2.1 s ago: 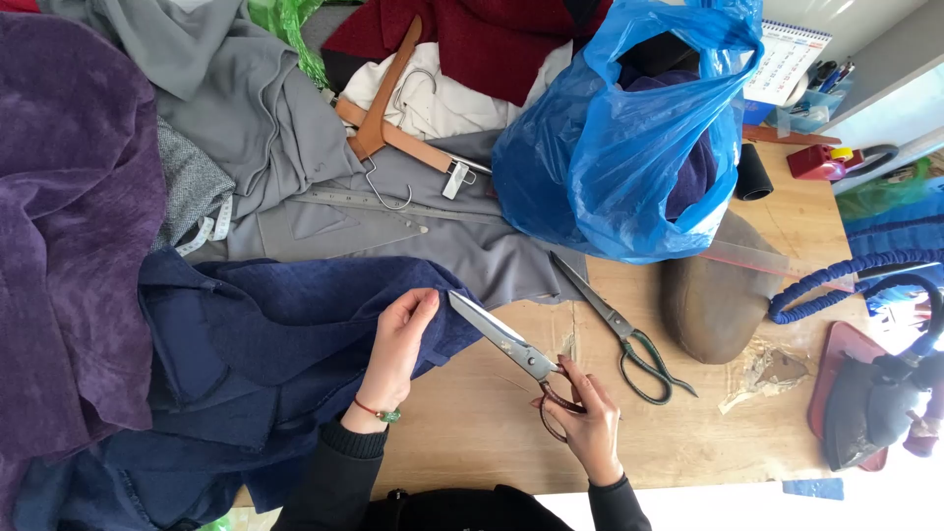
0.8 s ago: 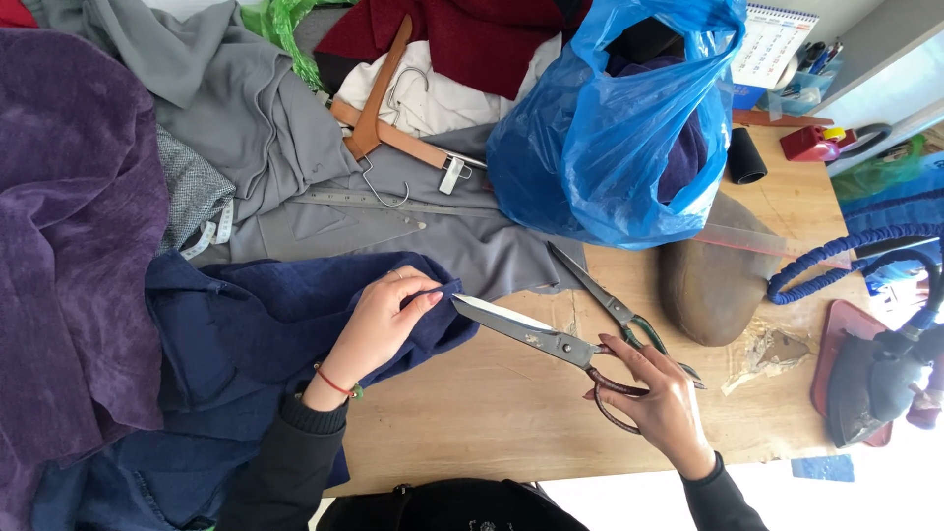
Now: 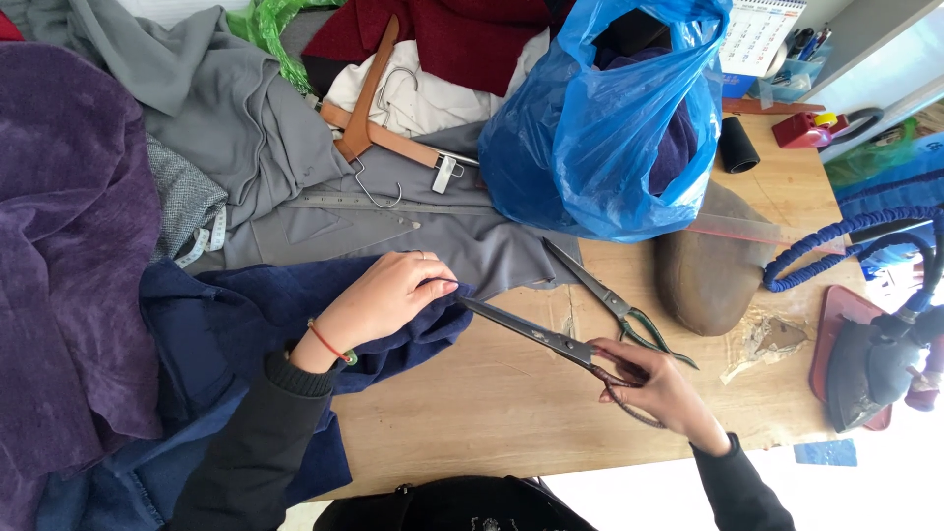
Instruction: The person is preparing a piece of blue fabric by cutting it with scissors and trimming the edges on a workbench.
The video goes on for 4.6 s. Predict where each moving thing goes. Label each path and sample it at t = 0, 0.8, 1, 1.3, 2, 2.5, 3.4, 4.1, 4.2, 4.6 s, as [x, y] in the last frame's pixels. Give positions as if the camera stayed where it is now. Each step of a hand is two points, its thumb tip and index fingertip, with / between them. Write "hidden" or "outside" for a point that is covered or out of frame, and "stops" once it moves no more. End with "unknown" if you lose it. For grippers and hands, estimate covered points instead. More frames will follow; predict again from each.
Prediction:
navy blue garment: [236, 354] [235, 352] [235, 352] [236, 351] [238, 351] [235, 353] [237, 354] [236, 365] [236, 361] [207, 372]
large scissors with reddish-brown handles: [568, 347] [559, 354] [560, 348] [565, 353] [564, 351] [565, 348] [569, 346] [550, 324] [545, 318] [522, 319]
left hand: [448, 284]/[451, 294] [450, 282]/[454, 291] [451, 280]/[455, 289] [452, 281]/[458, 291] [454, 280]/[459, 287] [452, 278]/[459, 284] [454, 280]/[460, 289] [412, 266]/[425, 264] [396, 266]/[405, 264] [371, 267]/[378, 259]
right hand: [595, 398]/[589, 347] [590, 401]/[573, 354] [591, 402]/[581, 349] [598, 397]/[577, 354] [599, 401]/[579, 354] [602, 397]/[576, 351] [603, 400]/[586, 350] [556, 364]/[572, 330] [552, 360]/[570, 327] [511, 345]/[532, 302]

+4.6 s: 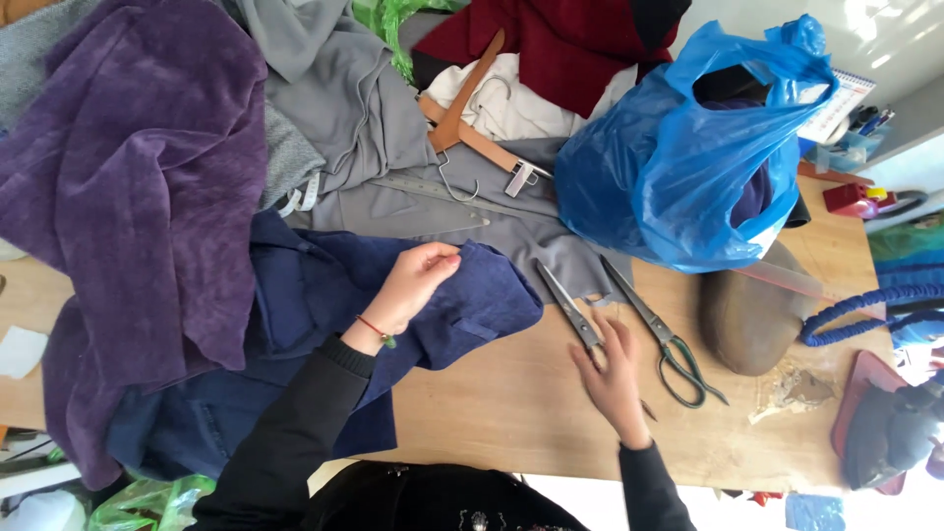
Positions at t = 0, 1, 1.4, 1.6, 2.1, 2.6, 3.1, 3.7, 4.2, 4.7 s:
navy blue garment: [302, 332] [305, 334] [303, 334] [308, 335] [324, 332] [330, 327] [340, 324] [332, 322] stops
large scissors with reddish-brown handles: [583, 326] [585, 331] [585, 331] [585, 331] [585, 331] [585, 331] [585, 331] [587, 335] [580, 337] [546, 369]
left hand: [458, 258]/[461, 252] [469, 297]/[476, 299] [478, 321]/[488, 304] [482, 319]/[494, 304] [445, 266]/[463, 268] [497, 306]/[496, 294] [500, 282]/[487, 317] [481, 281]/[463, 304] [461, 277]/[448, 301] [463, 273]/[434, 298]
right hand: [572, 348]/[595, 311] [497, 293]/[492, 301] [506, 292]/[499, 295] [518, 290]/[513, 294] [502, 327]/[524, 297] [499, 298]/[493, 298] [507, 297]/[496, 307] [591, 357]/[609, 332] [581, 384]/[598, 348] [536, 412]/[549, 371]

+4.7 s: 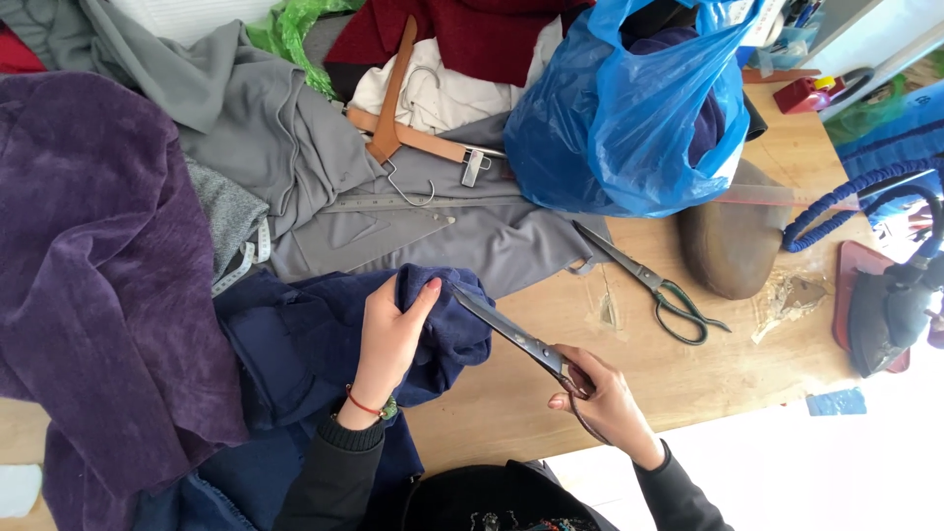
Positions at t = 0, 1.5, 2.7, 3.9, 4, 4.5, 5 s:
large scissors with reddish-brown handles: [544, 354] [543, 365] [542, 368] [548, 368] [547, 367] [548, 368] [566, 309]
left hand: [437, 282]/[413, 315] [445, 290]/[433, 316] [447, 302]/[441, 320] [449, 300]/[442, 323] [449, 300]/[441, 323] [452, 301]/[438, 326] [454, 286]/[435, 291]
right hand: [543, 401]/[548, 354] [561, 404]/[533, 378] [557, 411]/[536, 368] [558, 407]/[538, 368] [559, 407]/[539, 368] [557, 408]/[541, 369] [557, 340]/[577, 313]

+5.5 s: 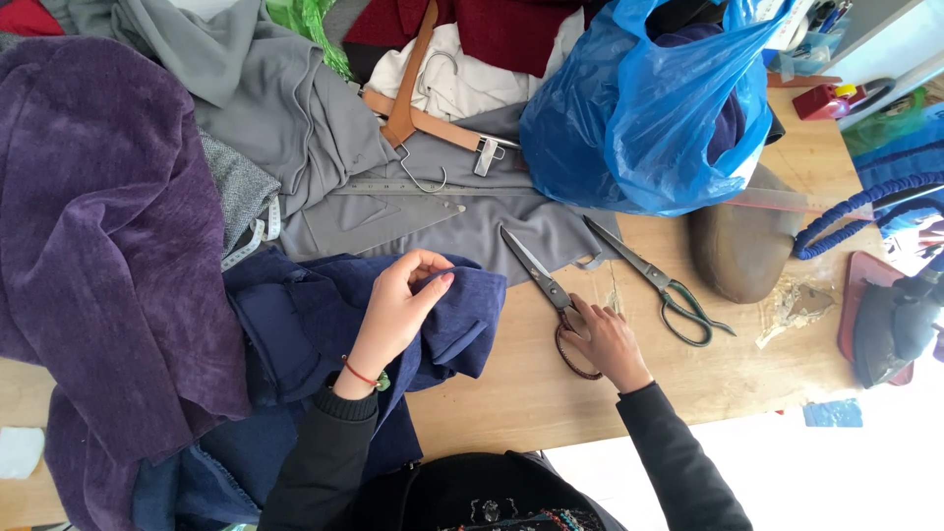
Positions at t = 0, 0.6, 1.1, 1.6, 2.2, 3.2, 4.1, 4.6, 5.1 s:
navy blue garment: [310, 354] [313, 361] [317, 360] [310, 357] [319, 356] [322, 353] [315, 354] [354, 349] [378, 372]
left hand: [453, 276]/[450, 268] [437, 312]/[436, 305] [470, 301]/[470, 291] [443, 303]/[446, 310] [471, 298]/[466, 306] [482, 309]/[471, 315] [436, 265]/[428, 272] [410, 354]/[420, 361] [386, 320]/[365, 309]
right hand: [562, 334]/[571, 295] [502, 271]/[497, 269] [495, 309]/[487, 292] [508, 281]/[504, 281] [504, 286]/[490, 294] [492, 286]/[488, 297] [544, 353]/[520, 366] [519, 328]/[517, 332] [587, 295]/[595, 297]

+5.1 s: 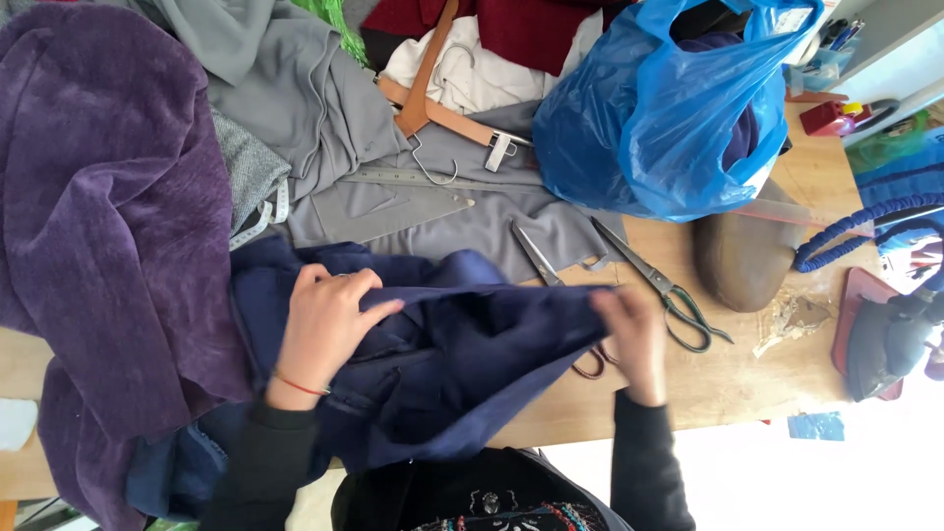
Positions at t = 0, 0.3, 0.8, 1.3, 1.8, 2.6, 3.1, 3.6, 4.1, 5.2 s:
navy blue garment: [381, 361] [398, 361] [345, 284] [382, 327] [382, 327] [377, 322] stops
left hand: [392, 309]/[372, 296] [301, 318]/[272, 299] unknown
right hand: [591, 295]/[598, 298] [630, 292]/[630, 290] [640, 294]/[626, 289] [542, 320]/[554, 327] [525, 318]/[535, 320] [513, 317]/[515, 318] [478, 293]/[480, 301] [484, 295]/[479, 298] [487, 296]/[485, 294] [460, 288]/[466, 287]

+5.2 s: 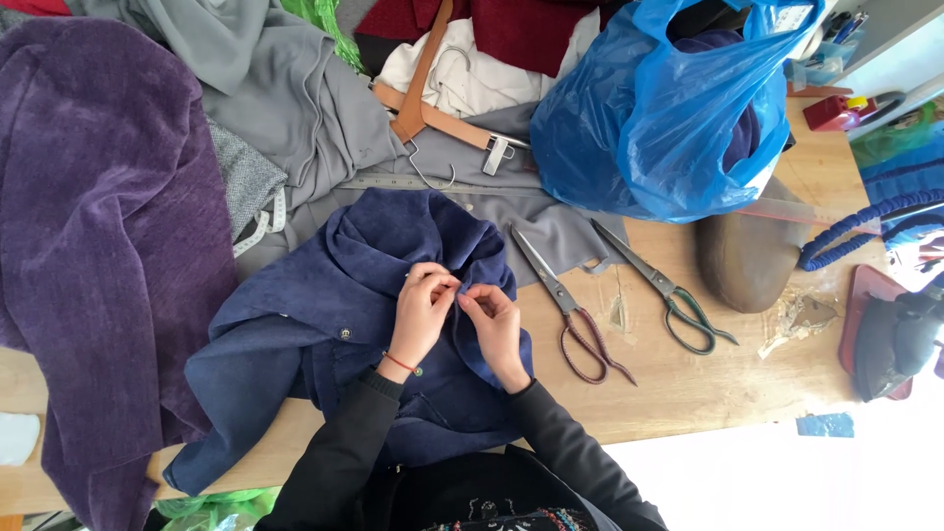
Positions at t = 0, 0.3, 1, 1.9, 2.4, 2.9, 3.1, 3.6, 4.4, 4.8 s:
left hand: [455, 288]/[456, 284] [454, 299]/[440, 283] [457, 294]/[457, 297] [465, 308]/[456, 299] [455, 304]/[453, 294] [451, 295]/[451, 294] [453, 295]/[452, 294] [449, 290]/[448, 292] stops
right hand: [460, 295]/[466, 294] [468, 299]/[468, 269] [465, 303]/[460, 298] [457, 301]/[454, 291] stops

